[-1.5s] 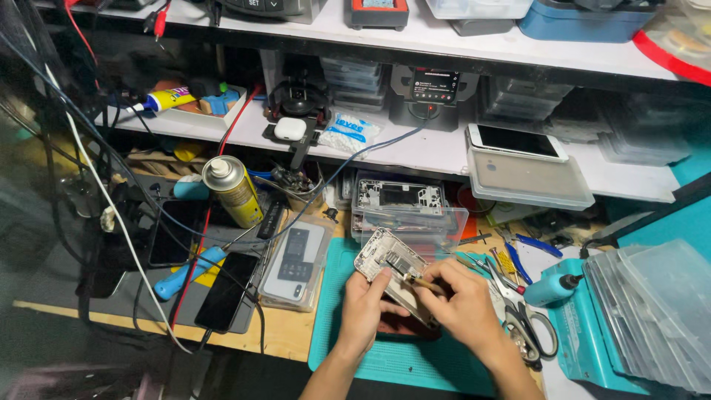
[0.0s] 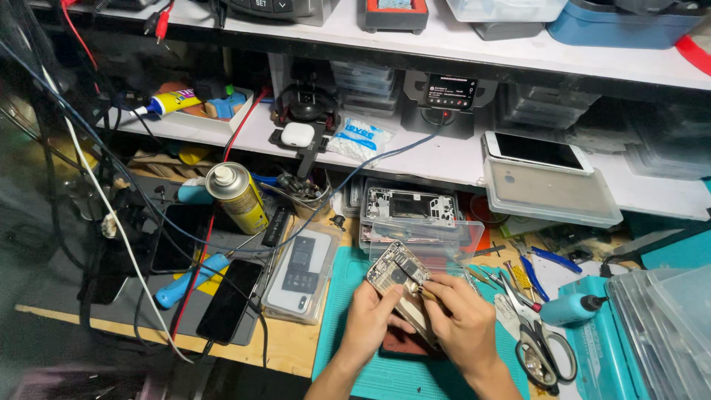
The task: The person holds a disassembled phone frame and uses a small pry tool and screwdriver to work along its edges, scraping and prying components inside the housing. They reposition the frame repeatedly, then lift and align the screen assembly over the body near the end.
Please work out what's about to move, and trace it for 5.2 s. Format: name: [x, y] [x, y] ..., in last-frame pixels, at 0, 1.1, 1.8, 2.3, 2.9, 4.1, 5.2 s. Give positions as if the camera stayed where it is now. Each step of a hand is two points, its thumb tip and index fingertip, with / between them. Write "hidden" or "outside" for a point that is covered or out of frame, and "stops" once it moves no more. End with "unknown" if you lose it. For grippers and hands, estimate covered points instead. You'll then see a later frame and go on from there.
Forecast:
disassembled phone frame: [409, 292] [405, 291] [402, 293] [399, 289] [399, 285] [408, 299] [415, 316]
small brass-coloured screwdriver: [429, 294] [426, 294] [450, 287] stops
left hand: [398, 284]/[408, 279] [382, 274]/[402, 277] [368, 271]/[391, 273] [364, 268]/[387, 267] [364, 266]/[387, 265] [380, 274]/[401, 282] [388, 279]/[403, 293]
right hand: [429, 295]/[428, 282] [428, 296]/[427, 284] [445, 290]/[446, 272] [428, 295]/[439, 282] [435, 292]/[442, 287] [427, 295]/[436, 286] [428, 297]/[430, 303]

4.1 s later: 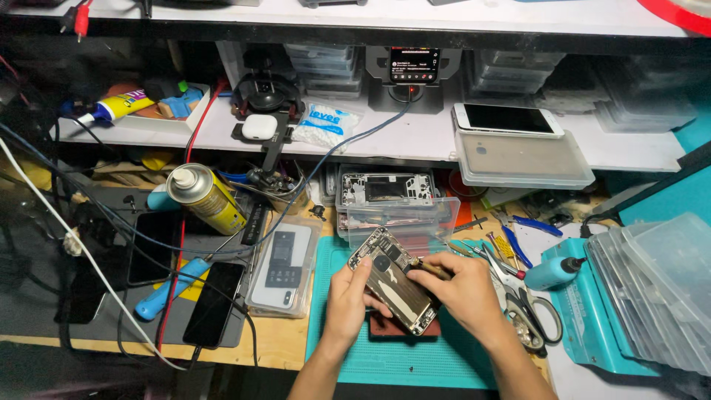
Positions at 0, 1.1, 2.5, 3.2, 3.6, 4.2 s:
disassembled phone frame: [394, 281] [403, 296] [397, 289] stops
left hand: [364, 259]/[386, 265] [373, 263]/[390, 275] [389, 265]/[399, 269] stops
right hand: [413, 275]/[422, 265] [415, 277]/[417, 282] [406, 273]/[419, 257] [401, 269]/[412, 258] stops

